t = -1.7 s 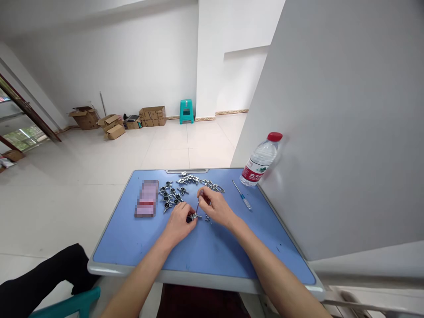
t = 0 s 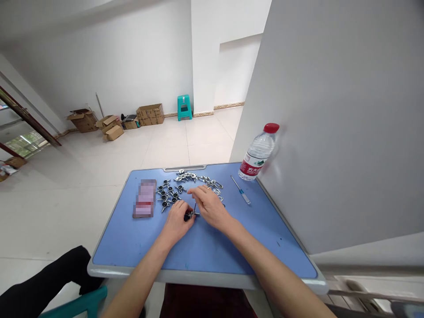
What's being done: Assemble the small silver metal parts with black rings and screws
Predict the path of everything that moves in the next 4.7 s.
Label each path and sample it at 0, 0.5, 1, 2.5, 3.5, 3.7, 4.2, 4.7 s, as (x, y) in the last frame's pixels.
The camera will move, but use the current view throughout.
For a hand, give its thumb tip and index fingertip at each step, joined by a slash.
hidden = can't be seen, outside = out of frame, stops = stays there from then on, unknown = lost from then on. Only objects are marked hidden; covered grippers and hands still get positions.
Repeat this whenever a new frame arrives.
thin metal hex key: (195, 208) (194, 209) (195, 207) hidden (198, 198) (197, 202) (193, 203) (192, 204)
right hand: (195, 195)/(186, 194) (191, 197)/(183, 190) (194, 196)/(184, 192) (191, 203)/(186, 207) (196, 189)/(189, 182) (196, 193)/(190, 186) (194, 197)/(186, 192) (193, 199)/(184, 197)

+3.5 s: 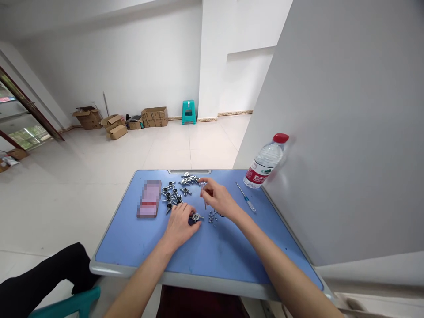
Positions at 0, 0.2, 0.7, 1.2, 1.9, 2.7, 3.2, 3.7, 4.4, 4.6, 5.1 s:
thin metal hex key: (205, 202) (204, 206) (200, 207) (199, 207) (200, 207) (200, 209) (199, 207) (200, 207) (200, 208) (199, 206) (197, 210)
right hand: (204, 193)/(197, 185) (203, 197)/(198, 189) (201, 200)/(194, 195) (200, 203)/(191, 200) (201, 200)/(191, 195) (199, 200)/(192, 191) (200, 200)/(193, 196) (202, 199)/(192, 195) (202, 201)/(192, 194) (203, 200)/(196, 194) (196, 206)/(189, 203)

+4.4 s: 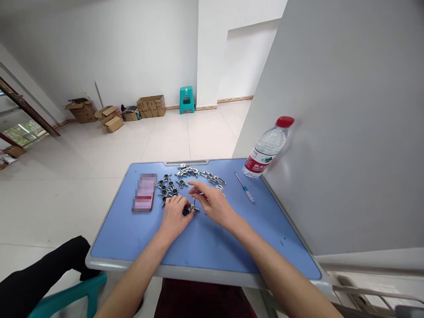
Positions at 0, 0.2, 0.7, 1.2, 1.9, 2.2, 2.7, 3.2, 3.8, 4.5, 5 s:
right hand: (197, 193)/(186, 186) (197, 192)/(190, 187) (191, 199)/(182, 197) (189, 201)/(180, 199) (189, 199)/(177, 197) (190, 198)/(179, 189) stops

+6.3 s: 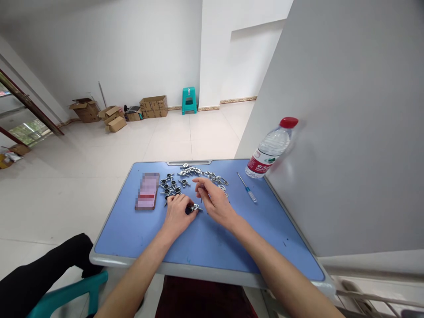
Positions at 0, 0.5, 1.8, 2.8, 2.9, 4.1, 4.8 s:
left hand: (195, 208)/(192, 209) (195, 208)/(193, 209) (196, 209)/(194, 209) (193, 210)/(195, 208) (190, 210)/(194, 205) (168, 209)/(171, 213) (209, 209)/(210, 215)
right hand: (201, 189)/(192, 182) (200, 201)/(195, 202) (214, 200)/(210, 203) (203, 197)/(199, 200) (206, 196)/(202, 199) (209, 188)/(205, 191) (210, 186)/(207, 189)

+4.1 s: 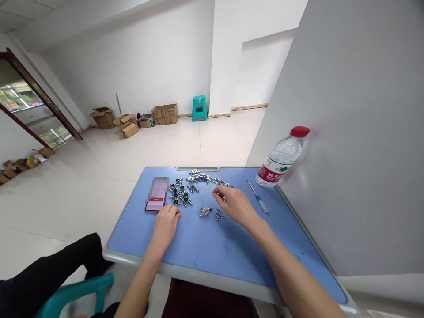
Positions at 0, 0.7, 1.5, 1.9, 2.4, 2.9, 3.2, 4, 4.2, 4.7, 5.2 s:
left hand: (176, 213)/(179, 217) (217, 215)/(218, 221) (205, 214)/(207, 213) (193, 206)/(192, 202) (203, 208)/(206, 206) (195, 204)/(200, 200) (196, 208)/(200, 207) (203, 213)/(206, 212) (203, 213)/(206, 213) (201, 214)/(204, 214) (199, 212)/(200, 213)
right hand: (218, 194)/(213, 198) (219, 193)/(215, 195) (215, 210)/(208, 210) (214, 210)/(209, 213) (209, 207)/(207, 211) (235, 191)/(233, 195) (237, 196)/(236, 200) (212, 212)/(207, 211) stops

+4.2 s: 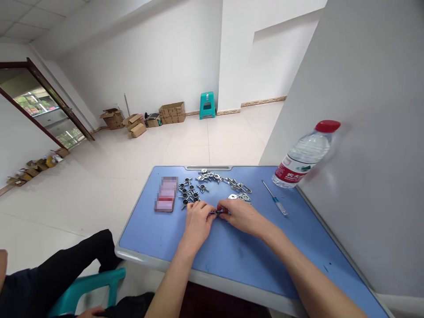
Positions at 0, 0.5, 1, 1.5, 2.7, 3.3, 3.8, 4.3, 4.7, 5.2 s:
small flat silver latch piece: hidden hidden hidden (207, 202) (207, 202) (213, 198) (219, 194) (228, 191) stops
left hand: (214, 213)/(217, 213) (212, 214)/(215, 214) (210, 213)/(211, 214) (205, 207)/(205, 210) (197, 201)/(202, 201) (207, 196)/(209, 201) (218, 190)/(217, 193) (218, 213)/(224, 210) (210, 205)/(216, 205) (205, 197)/(210, 194)
right hand: (224, 213)/(218, 213) (222, 213)/(217, 214) (222, 211)/(218, 214) (222, 212)/(218, 215) (239, 204)/(241, 211) (244, 207)/(247, 214) (219, 196)/(220, 202) (231, 189)/(232, 194) stops

